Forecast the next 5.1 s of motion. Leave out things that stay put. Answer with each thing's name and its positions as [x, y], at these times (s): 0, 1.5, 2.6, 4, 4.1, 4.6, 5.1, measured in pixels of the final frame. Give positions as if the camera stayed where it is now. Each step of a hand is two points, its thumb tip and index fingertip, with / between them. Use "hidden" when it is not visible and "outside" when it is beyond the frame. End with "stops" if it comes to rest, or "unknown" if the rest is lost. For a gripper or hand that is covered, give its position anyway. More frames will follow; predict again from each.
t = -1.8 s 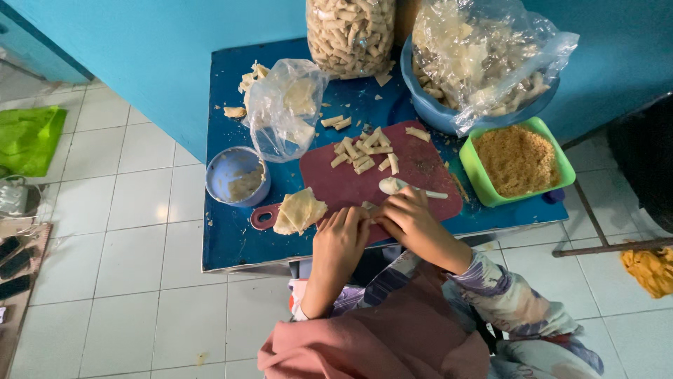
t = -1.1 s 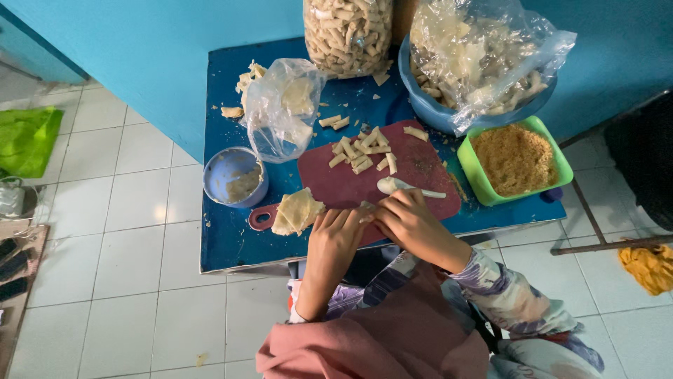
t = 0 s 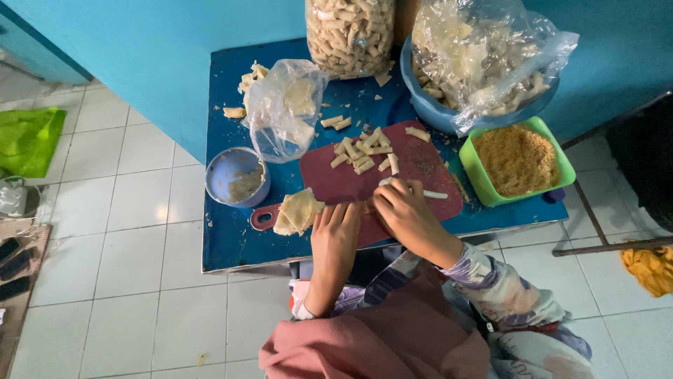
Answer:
small pastry wrapper piece: hidden [307, 197] [376, 213] stops
left hand: [358, 216]/[357, 206] [297, 211]/[292, 209] [368, 231]/[370, 221] [359, 233]/[366, 218] [359, 234]/[365, 219] [358, 224]/[350, 216] [358, 223]/[351, 221]
right hand: [381, 213]/[375, 199] [332, 220]/[310, 206] [406, 196]/[397, 185] [414, 209]/[402, 198] [417, 208]/[415, 200] [503, 183]/[505, 183] [499, 161]/[501, 168]

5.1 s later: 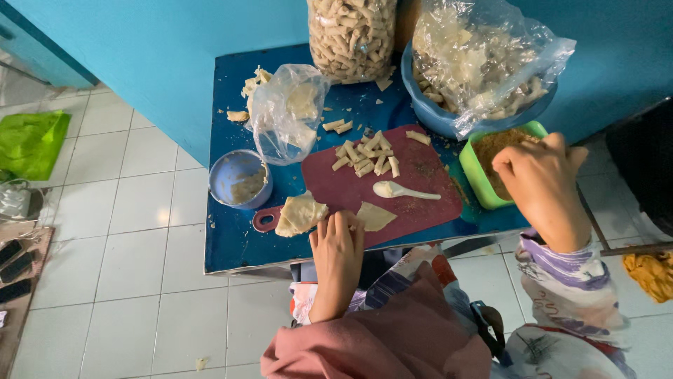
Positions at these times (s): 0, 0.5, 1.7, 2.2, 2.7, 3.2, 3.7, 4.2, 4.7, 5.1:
left hand: [359, 226]/[352, 224] [370, 233]/[351, 214] [362, 227]/[351, 214] [363, 225]/[361, 220] [366, 224]/[363, 219] [366, 226]/[357, 222] [365, 235]/[361, 227] [359, 222]/[356, 221] [359, 223]/[361, 213] [363, 222]/[361, 216]
right hand: [499, 165]/[501, 172] [368, 223]/[366, 213] [377, 220]/[376, 212] [384, 216]/[390, 209] [381, 214]/[384, 206] [377, 223]/[378, 212] [370, 227]/[371, 215] [373, 227]/[370, 217] [377, 222]/[371, 211] [380, 219]/[373, 208]

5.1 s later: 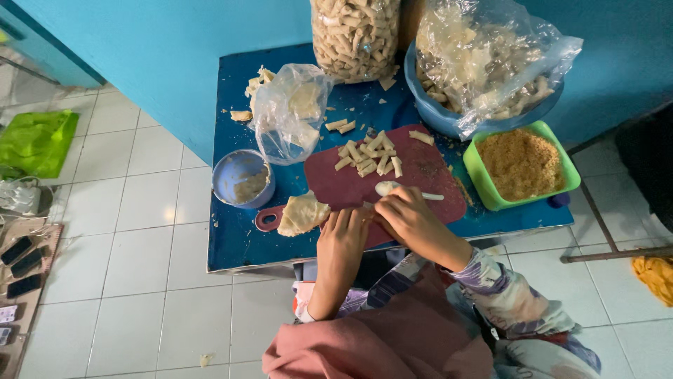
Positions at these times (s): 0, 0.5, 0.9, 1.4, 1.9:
small pastry wrapper piece: [369, 210] [365, 208] [363, 207] [359, 206] [368, 182]
left hand: [366, 221]/[364, 215] [364, 217]/[365, 197] [363, 217]/[363, 209] [301, 217]/[300, 198] [322, 213]/[312, 205]
right hand: [383, 219]/[376, 207] [380, 217]/[375, 206] [383, 229]/[372, 208] [374, 215]/[361, 193] [366, 186]/[373, 175]

